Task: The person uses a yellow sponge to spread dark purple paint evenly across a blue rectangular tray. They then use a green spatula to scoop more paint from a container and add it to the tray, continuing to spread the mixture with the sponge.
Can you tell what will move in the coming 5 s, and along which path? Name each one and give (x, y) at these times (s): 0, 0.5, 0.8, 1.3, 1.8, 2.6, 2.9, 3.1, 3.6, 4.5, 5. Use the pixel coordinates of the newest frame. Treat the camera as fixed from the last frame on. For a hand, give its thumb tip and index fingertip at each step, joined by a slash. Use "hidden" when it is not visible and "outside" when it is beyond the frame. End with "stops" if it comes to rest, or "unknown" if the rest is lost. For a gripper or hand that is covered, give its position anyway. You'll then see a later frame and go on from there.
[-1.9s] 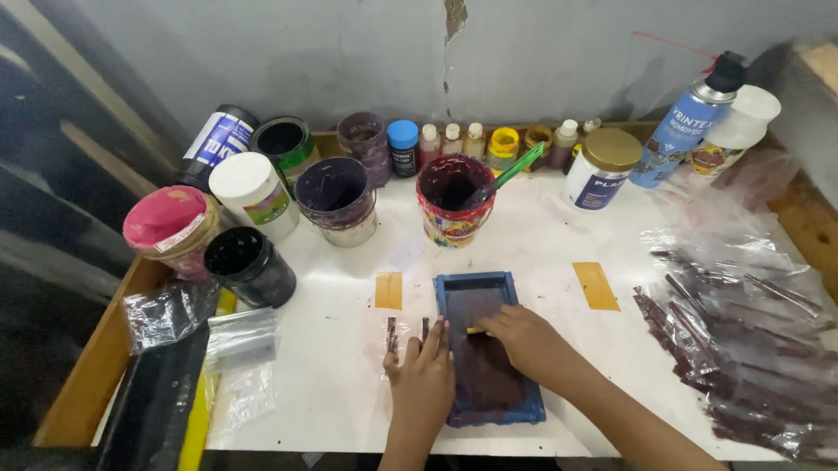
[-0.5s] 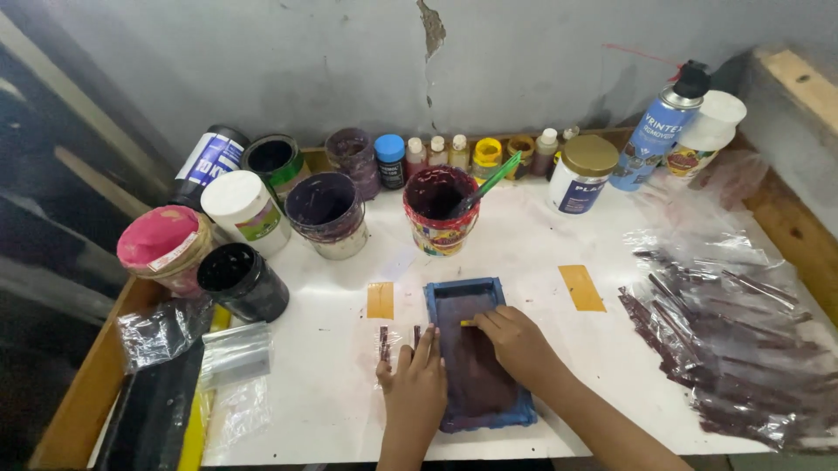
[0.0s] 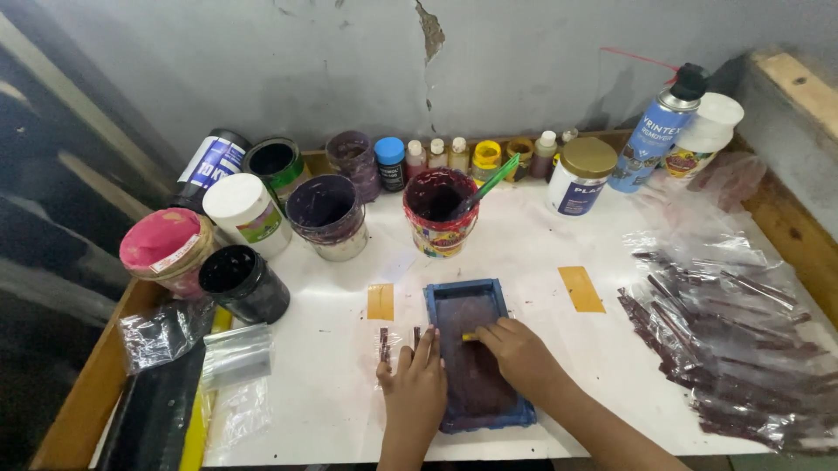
yellow sponge: (470, 336) (478, 364) (472, 324) (473, 325) (460, 308) (476, 356) (484, 385) (478, 352) (474, 321) (478, 359) (474, 339)
right hand: (494, 340)/(475, 332) (505, 368)/(480, 370) (498, 337)/(473, 324) (500, 331)/(473, 325) (483, 310)/(460, 309) (504, 357)/(477, 354) (518, 384)/(492, 384) (507, 355)/(484, 349) (501, 323)/(487, 322) (511, 361)/(485, 356) (502, 338)/(484, 340)

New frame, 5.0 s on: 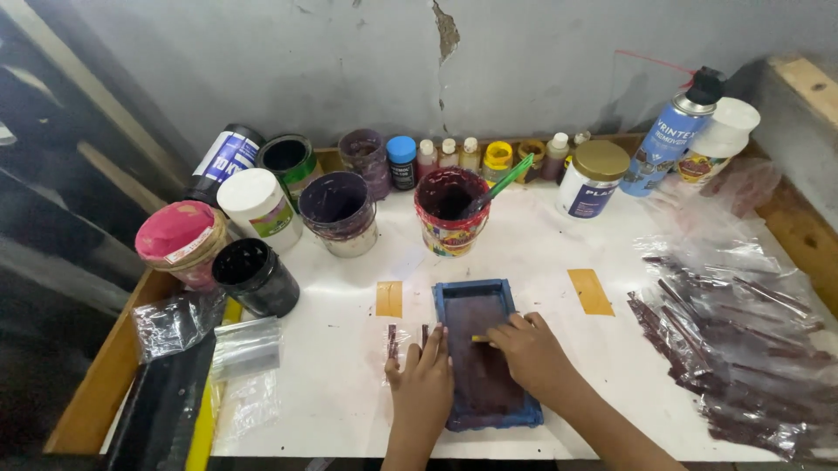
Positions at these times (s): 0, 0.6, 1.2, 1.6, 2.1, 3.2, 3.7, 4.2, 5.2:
yellow sponge: (481, 339) (478, 327) (477, 338) (478, 335) (488, 376) (486, 319) (481, 343) (480, 342) (481, 330)
right hand: (509, 339)/(491, 340) (506, 333)/(485, 326) (511, 342)/(486, 338) (505, 339)/(491, 334) (502, 376)/(495, 377) (495, 322)/(490, 322) (502, 344)/(486, 341) (510, 345)/(488, 343) (500, 333)/(488, 325)

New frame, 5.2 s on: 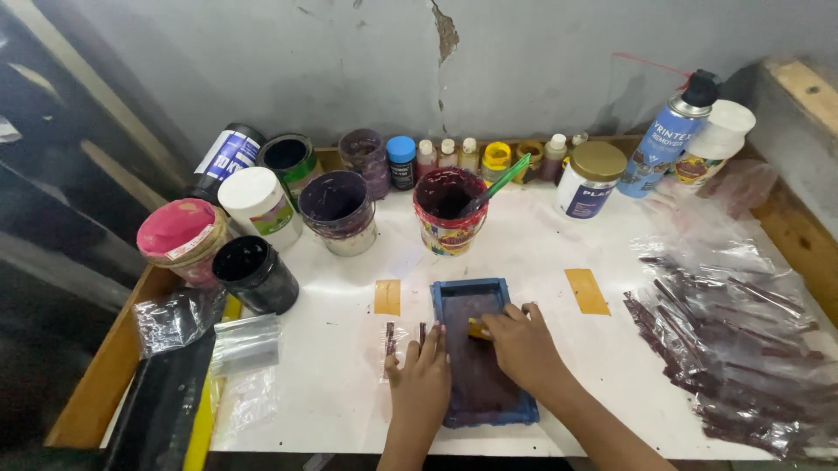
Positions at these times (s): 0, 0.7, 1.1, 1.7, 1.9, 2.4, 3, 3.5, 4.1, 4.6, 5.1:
yellow sponge: (479, 328) (480, 316) (470, 360) (472, 353) (483, 344) (486, 368) (484, 366) (482, 334) (486, 327) (483, 327) (504, 390)
right hand: (498, 331)/(486, 324) (493, 325)/(481, 318) (516, 380)/(488, 378) (516, 377)/(494, 379) (502, 360)/(493, 357) (512, 399)/(494, 400) (504, 391)/(494, 390) (505, 359)/(482, 356) (502, 346)/(477, 339) (498, 336)/(476, 330) (510, 394)/(495, 381)

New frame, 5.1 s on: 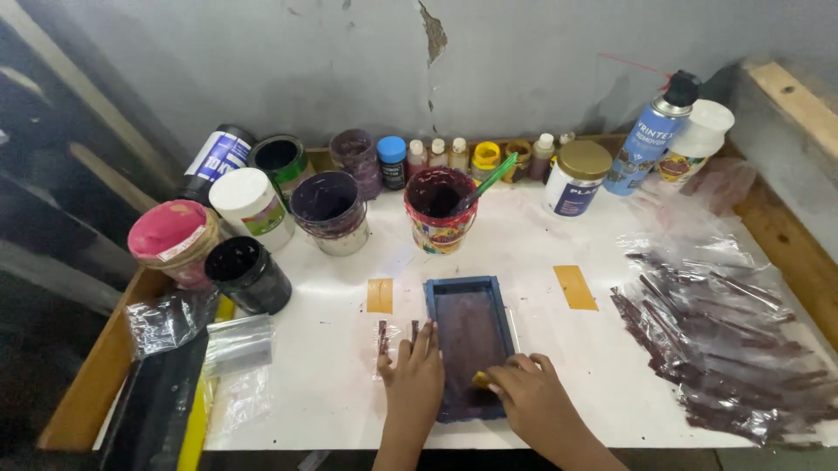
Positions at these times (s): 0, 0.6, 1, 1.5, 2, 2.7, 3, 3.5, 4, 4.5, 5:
yellow sponge: (481, 379) (566, 391) stops
blue rectangular tray: (473, 348) (474, 348) (475, 347) (573, 324) (544, 342) (506, 345) (499, 312) stops
red-rimmed paint bucket: (440, 209) (440, 209) (440, 209) (440, 209) (440, 209) (440, 209) (440, 209) (443, 213) (445, 222) (444, 242) (432, 236)
left hand: (437, 358)/(433, 328) (420, 381)/(402, 354) (411, 379)/(400, 357) (407, 383)/(398, 355) (412, 391)/(400, 352) (482, 402)/(463, 368) (430, 346)/(412, 308) (416, 198)/(394, 197) (455, 262)/(407, 201) (452, 277)/(389, 223) (430, 278)/(373, 226)
right hand: (499, 389)/(484, 377) (510, 363)/(525, 340) (511, 362)/(518, 346) (618, 349)/(624, 333) (585, 366)/(589, 351) (536, 370)/(544, 352) (552, 309)/(561, 286) (473, 217)/(489, 181) (482, 254)/(480, 204) (480, 279)/(479, 224) (474, 258)/(469, 216)

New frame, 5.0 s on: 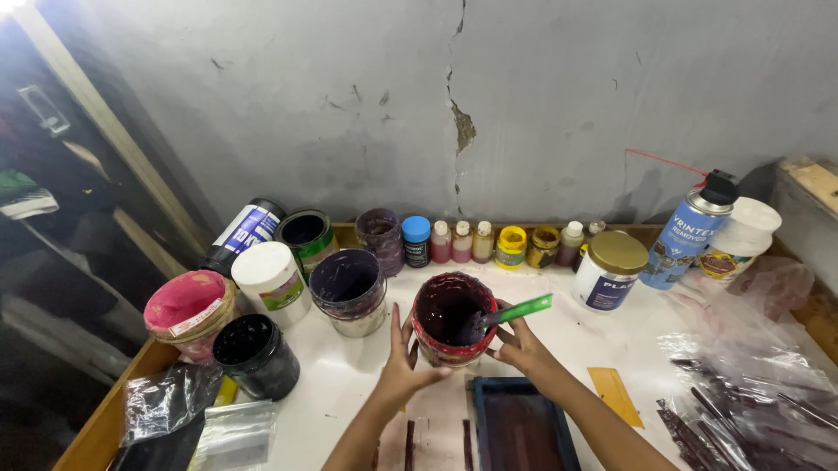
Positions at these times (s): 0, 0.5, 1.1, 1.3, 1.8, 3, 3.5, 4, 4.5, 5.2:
red-rimmed paint bucket: (453, 321) (452, 323) (457, 329) (468, 339) (474, 345) (482, 348) (481, 356) (480, 357) (479, 358) (471, 352)
green-handled spatula: (508, 314) (508, 314) (515, 323) (540, 341) (560, 336) (573, 349) (565, 331) (591, 323) (585, 337) (548, 339)
left hand: (449, 371)/(391, 305) (436, 367)/(394, 307) (469, 378)/(411, 299) (474, 378)/(442, 314) (469, 382)/(442, 322) (479, 381)/(446, 322) (473, 381)/(446, 325) (476, 386)/(443, 328) (470, 383)/(445, 326) (468, 379)/(438, 323)
right hand: (498, 349)/(494, 301) (495, 340)/(506, 291) (532, 333)/(525, 323) (555, 362)/(550, 349) (561, 357)/(553, 349) (551, 386)/(530, 380) (552, 376)/(532, 369) (581, 329)/(566, 332) (588, 349)/(579, 348) (548, 385)/(531, 375)

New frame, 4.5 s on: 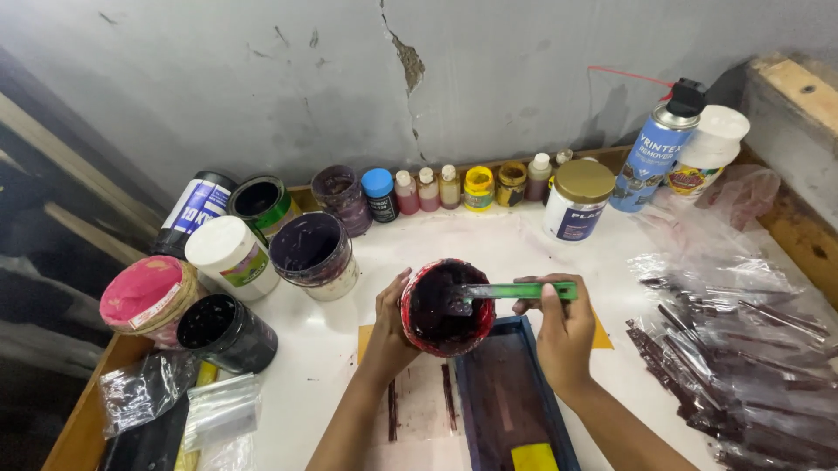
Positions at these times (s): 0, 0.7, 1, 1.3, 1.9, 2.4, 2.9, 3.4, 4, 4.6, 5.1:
red-rimmed paint bucket: (446, 307) (438, 304) (436, 304) (440, 307) (443, 304) (434, 310) (443, 305) (435, 295) (446, 292) (412, 285) (437, 304)
green-handled spatula: (511, 292) (473, 312) (470, 337) (478, 300) (471, 295) (482, 305) (508, 291) (509, 279) (492, 273) (497, 267) (494, 288)
left hand: (442, 331)/(408, 281) (440, 328)/(400, 280) (437, 317)/(403, 279) (437, 325)/(404, 281) (436, 319)/(412, 285) (436, 332)/(403, 292) (445, 336)/(398, 280) (439, 334)/(394, 271) (448, 325)/(398, 271) (445, 323)/(388, 262) (432, 319)/(394, 289)
right hand: (549, 286)/(541, 286) (511, 327)/(492, 321) (490, 344)/(471, 347) (498, 318)/(483, 313) (495, 310)/(475, 312) (504, 311)/(490, 303) (554, 285)/(545, 280) (586, 281)/(580, 278) (523, 256)/(516, 254) (568, 271)/(566, 268) (525, 278)/(520, 277)

